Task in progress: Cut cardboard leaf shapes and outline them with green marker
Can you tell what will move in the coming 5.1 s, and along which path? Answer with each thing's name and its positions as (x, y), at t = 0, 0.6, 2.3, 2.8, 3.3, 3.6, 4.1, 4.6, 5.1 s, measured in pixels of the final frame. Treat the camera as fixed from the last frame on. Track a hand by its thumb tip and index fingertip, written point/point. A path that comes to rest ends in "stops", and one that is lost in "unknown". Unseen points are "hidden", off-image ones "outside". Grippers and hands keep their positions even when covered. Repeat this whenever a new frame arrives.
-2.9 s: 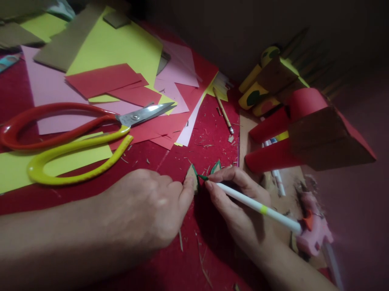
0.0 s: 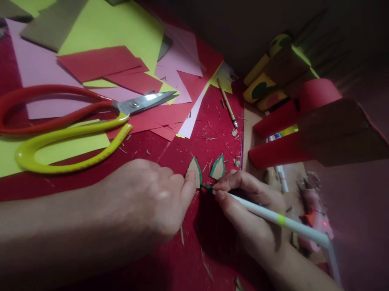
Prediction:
white marker with green tip: (265, 213) (269, 213) (275, 198) (265, 189) (259, 180) (248, 184) (243, 186) stops
right hand: (219, 189)/(221, 202) (220, 189)/(221, 200) (227, 171)/(236, 176) (227, 165)/(231, 168) (217, 167)/(224, 166) (211, 166)/(216, 172) (208, 166)/(212, 173) stops

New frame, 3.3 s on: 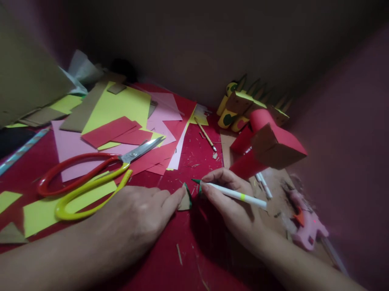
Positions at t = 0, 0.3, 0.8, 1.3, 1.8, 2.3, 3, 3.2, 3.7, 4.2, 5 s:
white marker with green tip: (230, 192) (224, 198) (221, 200) (221, 198) (220, 199) (222, 196) (220, 196) (221, 196) stops
left hand: (161, 205)/(182, 199) (153, 207)/(185, 193) (159, 208)/(184, 193) (159, 210)/(187, 193) (162, 211)/(187, 195) (163, 216)/(189, 196) (174, 223)/(187, 203) stops
right hand: (198, 189)/(204, 188) (195, 189)/(200, 194) (194, 190)/(198, 195) (195, 188)/(197, 193) (193, 189)/(195, 193) (193, 188)/(198, 192) (191, 188)/(196, 191) (192, 188)/(197, 193) (192, 190)/(196, 196) stops

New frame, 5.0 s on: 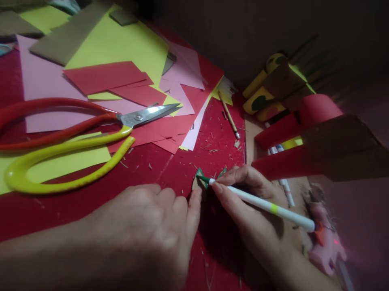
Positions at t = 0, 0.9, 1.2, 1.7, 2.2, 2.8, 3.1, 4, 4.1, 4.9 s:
left hand: (183, 217)/(197, 195) (184, 217)/(197, 195) (185, 218)/(197, 195) (183, 217)/(196, 195) (181, 223)/(200, 196) (187, 225)/(200, 196) (186, 224)/(198, 201) (184, 219)/(197, 201) stops
right hand: (212, 181)/(220, 190) (209, 185)/(216, 195) (210, 186)/(216, 195) (210, 184)/(219, 193) (213, 182)/(220, 191) (211, 181)/(216, 192) (210, 187)/(218, 198) (206, 188)/(220, 195) stops

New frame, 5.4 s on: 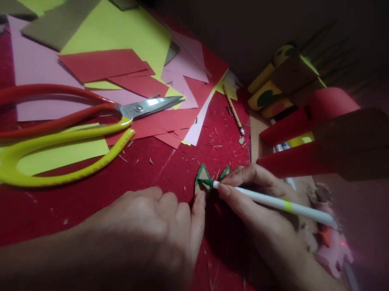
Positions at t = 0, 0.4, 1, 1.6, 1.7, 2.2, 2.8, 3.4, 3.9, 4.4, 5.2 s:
white marker with green tip: (266, 200) (266, 203) (268, 199) (267, 199) (266, 199) (267, 198) (268, 195) (269, 197) (270, 195) (267, 204) (269, 207)
left hand: (187, 218)/(199, 198) (184, 217)/(196, 203) (184, 215)/(198, 199) (183, 215)/(199, 194) (183, 216)/(198, 197) (183, 215)/(200, 196) (183, 217)/(201, 192) (184, 215)/(201, 192) (187, 220)/(202, 190) (188, 221)/(201, 197) (188, 218)/(199, 201)
right hand: (210, 186)/(223, 195) (207, 187)/(223, 194) (210, 181)/(222, 189) (212, 181)/(223, 187) (211, 182)/(223, 188) (211, 182)/(222, 190) (216, 176)/(229, 180) (214, 179)/(227, 184) (217, 177)/(230, 183) (213, 184)/(225, 188) (211, 187)/(225, 192)

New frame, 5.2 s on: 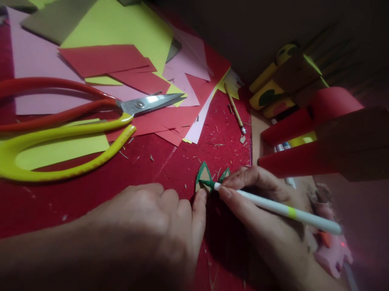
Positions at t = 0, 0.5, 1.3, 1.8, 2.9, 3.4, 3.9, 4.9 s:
white marker with green tip: (271, 206) (273, 208) (281, 194) (293, 199) (269, 212) (266, 208) (264, 208) (267, 204)
left hand: (188, 217)/(200, 199) (187, 215)/(197, 201) (186, 216)/(202, 194) (189, 155)/(189, 167) (205, 163)/(198, 167) (201, 163)/(201, 172) (201, 163)/(200, 170) (201, 164)/(198, 169)
right hand: (212, 186)/(226, 190) (211, 187)/(227, 194) (229, 175)/(246, 182) (236, 173)/(250, 183) (218, 200)/(231, 206) (212, 199)/(229, 200) (207, 198)/(223, 200) (213, 194)/(230, 200)

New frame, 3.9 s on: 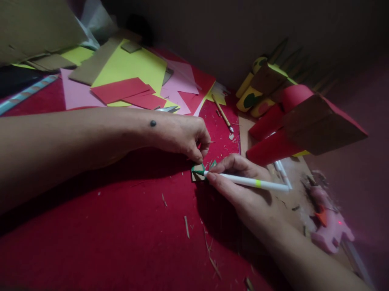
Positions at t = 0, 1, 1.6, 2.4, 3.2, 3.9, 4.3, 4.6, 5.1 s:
right hand: (198, 179)/(212, 181) (202, 175)/(217, 180) (205, 174)/(216, 179) (200, 178)/(215, 180) (199, 180)/(215, 183) (200, 178)/(216, 183) (200, 179)/(217, 184) stops

